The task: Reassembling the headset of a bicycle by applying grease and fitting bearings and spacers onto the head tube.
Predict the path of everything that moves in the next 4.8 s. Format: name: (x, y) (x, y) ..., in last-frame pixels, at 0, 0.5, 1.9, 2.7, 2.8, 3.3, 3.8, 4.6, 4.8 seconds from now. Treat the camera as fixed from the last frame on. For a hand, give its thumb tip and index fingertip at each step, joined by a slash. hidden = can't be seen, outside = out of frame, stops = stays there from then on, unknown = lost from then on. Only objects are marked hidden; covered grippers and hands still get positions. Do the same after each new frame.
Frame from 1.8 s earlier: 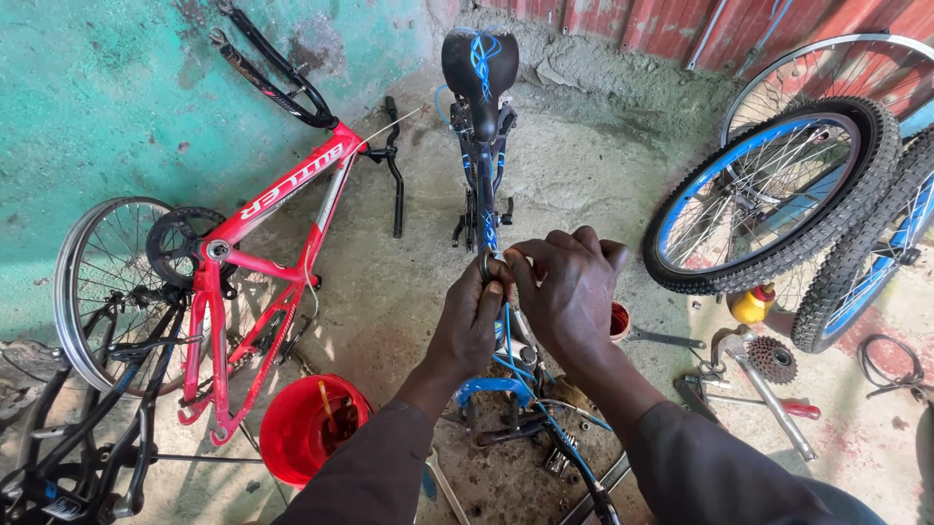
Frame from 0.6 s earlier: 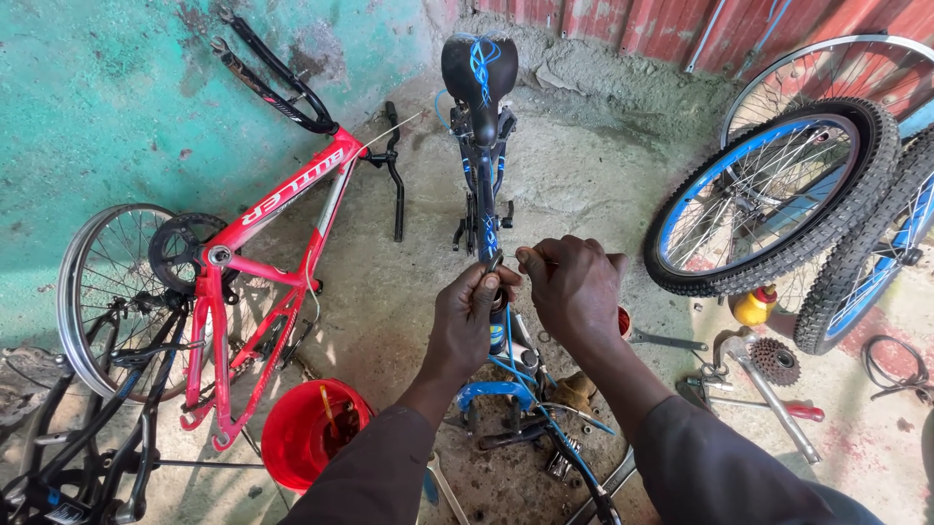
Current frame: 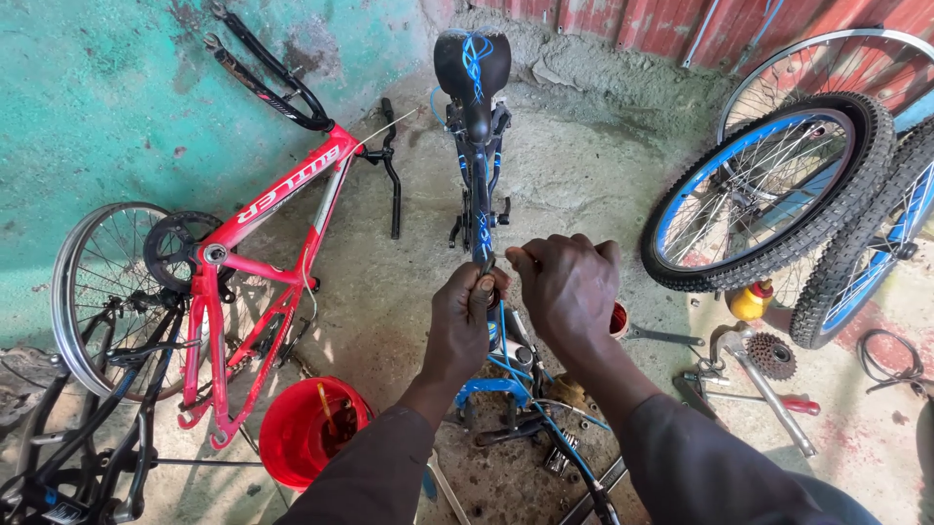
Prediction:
small thin screwdriver: (514, 258) (515, 264) (515, 259) (520, 260) (520, 261) (534, 258) (530, 259) (522, 259) (509, 267)
left hand: (482, 273)/(511, 284) (484, 274)/(509, 287) (484, 272)/(508, 288) (502, 285)/(515, 279) (498, 278)/(517, 277) (499, 283)/(518, 280) (486, 276)/(513, 282) stops
right hand: (507, 249)/(524, 278) (515, 250)/(526, 282) (502, 245)/(526, 270) (510, 248)/(525, 268) (507, 247)/(524, 269) (504, 249)/(532, 265) (498, 250)/(528, 266) (496, 248)/(531, 266) (486, 262)/(521, 276)

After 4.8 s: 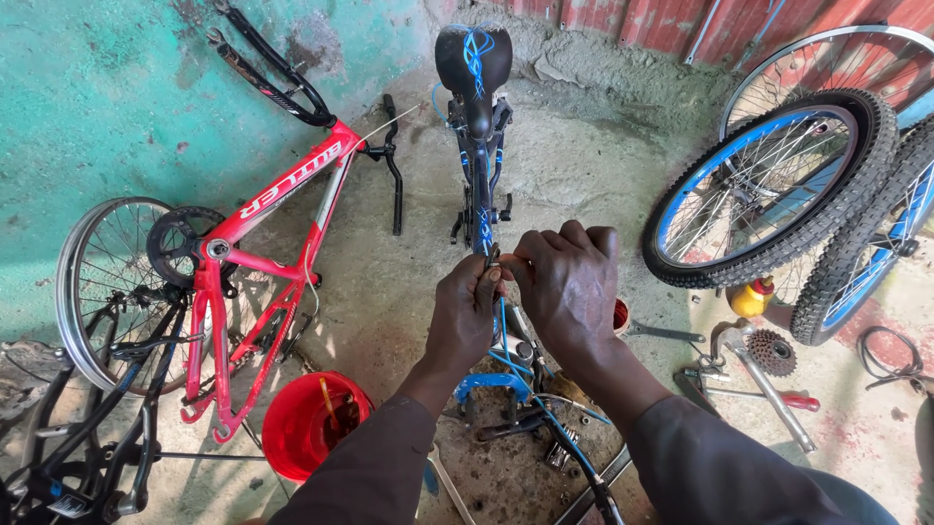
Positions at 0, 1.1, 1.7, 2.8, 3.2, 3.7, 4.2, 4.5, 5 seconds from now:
small thin screwdriver: (512, 261) (511, 256) (530, 250) (518, 251) (511, 255) (529, 247) (529, 248) (521, 250) (511, 254)
right hand: (489, 256)/(524, 270) (493, 251)/(524, 264) (510, 241)/(532, 254) (501, 238)/(534, 258) (495, 248)/(529, 264) (506, 238)/(535, 254) (513, 237)/(536, 253) (501, 242)/(528, 263) (497, 245)/(524, 266)

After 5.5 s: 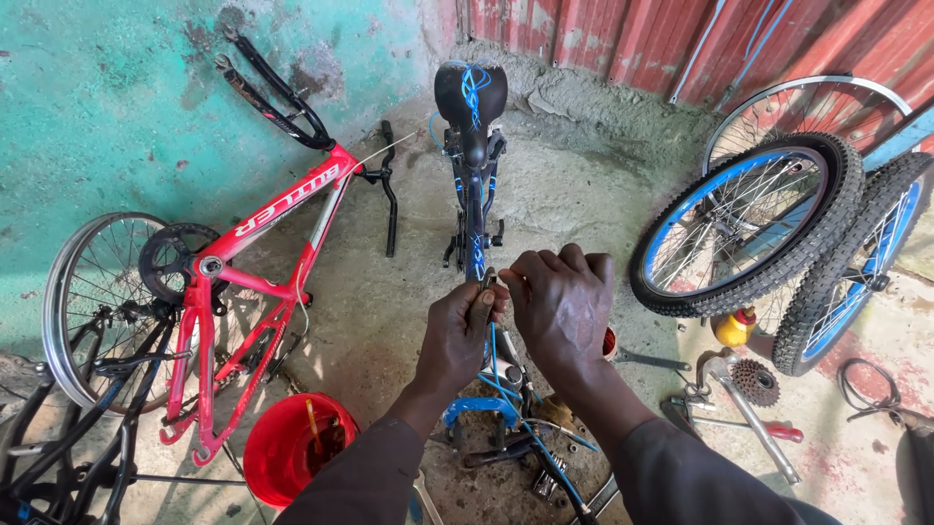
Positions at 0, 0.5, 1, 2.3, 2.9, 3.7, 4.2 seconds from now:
left hand: (489, 290)/(512, 301) (490, 292)/(511, 302) (487, 291)/(512, 302) (480, 282)/(503, 308) (480, 284)/(502, 313) (459, 279)/(485, 304) (456, 275)/(480, 303)

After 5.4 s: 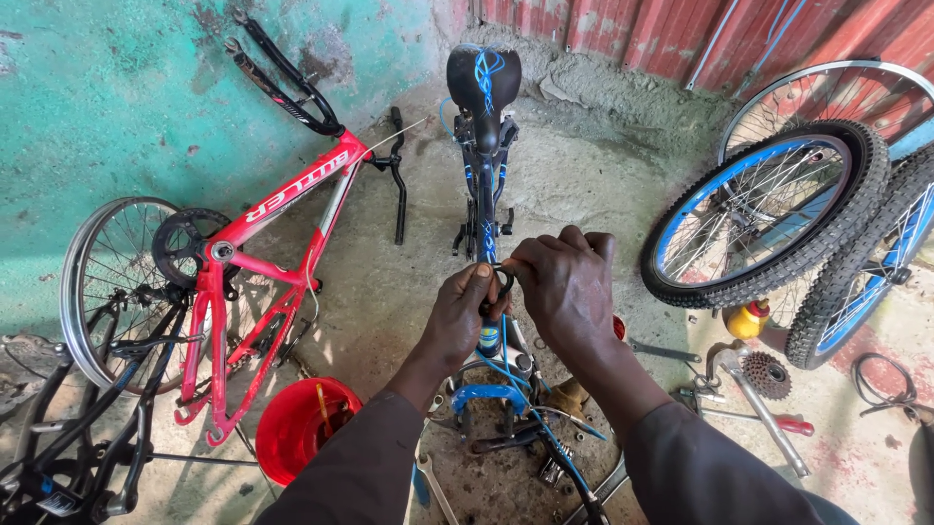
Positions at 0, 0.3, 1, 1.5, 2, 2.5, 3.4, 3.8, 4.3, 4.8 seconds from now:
small thin screwdriver: (512, 269) (509, 268) (532, 267) (531, 258) (544, 264) (531, 270) (511, 293) (565, 339) hidden hidden
left hand: (481, 266)/(493, 303) (480, 268)/(493, 305) (473, 266)/(496, 282) (496, 275)/(506, 294) (499, 278)/(511, 287) (501, 281)/(509, 291) (486, 267)/(500, 282) (500, 277)/(508, 292) (494, 284)/(503, 297) (493, 275)/(502, 292)
right hand: (495, 263)/(518, 273) (492, 266)/(518, 276) (500, 274)/(500, 288) (514, 267)/(523, 283) (513, 253)/(536, 270) (507, 267)/(521, 271) (498, 284)/(513, 294) (578, 334)/(576, 339) (581, 399)/(590, 389) (573, 346)/(590, 343)

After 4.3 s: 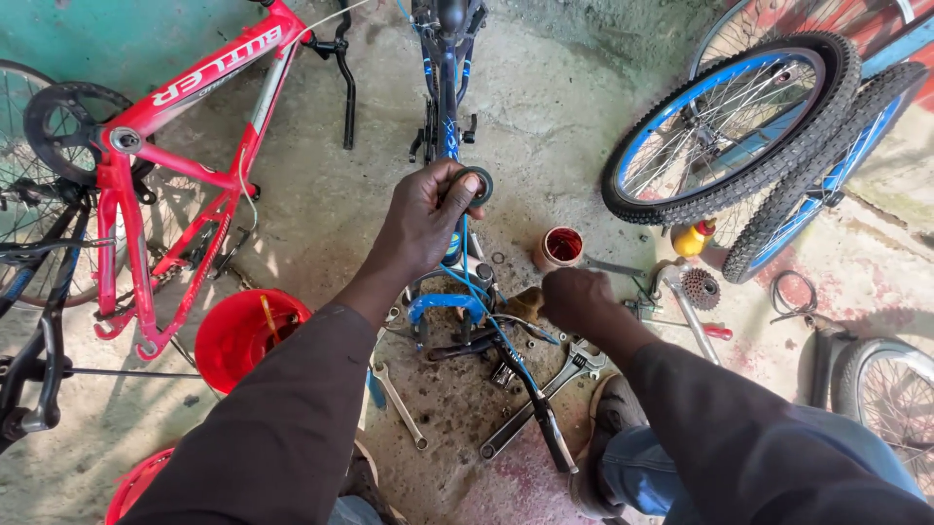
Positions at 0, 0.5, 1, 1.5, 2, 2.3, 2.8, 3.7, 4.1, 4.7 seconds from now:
black headset bearing ring: (473, 187) (473, 177) (489, 172) (496, 173) (501, 171) (497, 174) (488, 171) (473, 166) (480, 163) (486, 168)
dirty brown rag: (525, 305) (556, 292) (539, 224) (555, 220) (556, 221) (546, 220) (534, 203) (547, 210) (536, 207) (529, 217)
left hand: (475, 180)/(484, 196) (475, 169)/(484, 190) (492, 182)/(500, 182) (509, 192)/(508, 183) (502, 190)/(506, 183) (494, 186)/(501, 192) (485, 185)/(493, 196) (475, 180)/(481, 181) (477, 179)/(489, 174) (479, 178)/(492, 185)
right hand: (548, 310)/(556, 302) (551, 255)/(567, 253) (502, 195)/(509, 191) (514, 183)/(516, 175) (516, 176)/(514, 172) (515, 179)/(507, 175) (497, 185)/(484, 184) (517, 158)/(505, 157) (507, 168)/(508, 161) (502, 171)/(498, 168)

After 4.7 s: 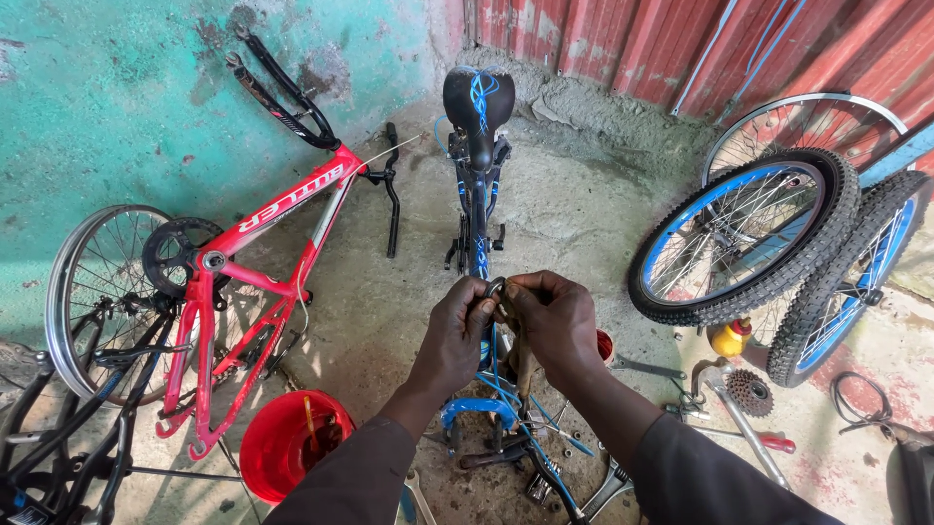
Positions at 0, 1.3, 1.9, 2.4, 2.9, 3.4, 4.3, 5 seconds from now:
dirty brown rag: (520, 343) (543, 317) (537, 318) (528, 330) (515, 341) (499, 333) (522, 325) (513, 332)
right hand: (509, 291)/(507, 289) (531, 280)/(534, 269) (532, 270)/(524, 267) (512, 293)/(514, 287) (510, 292)/(504, 288) (487, 288)/(481, 295) (510, 274)/(508, 271) (497, 293)/(495, 277)

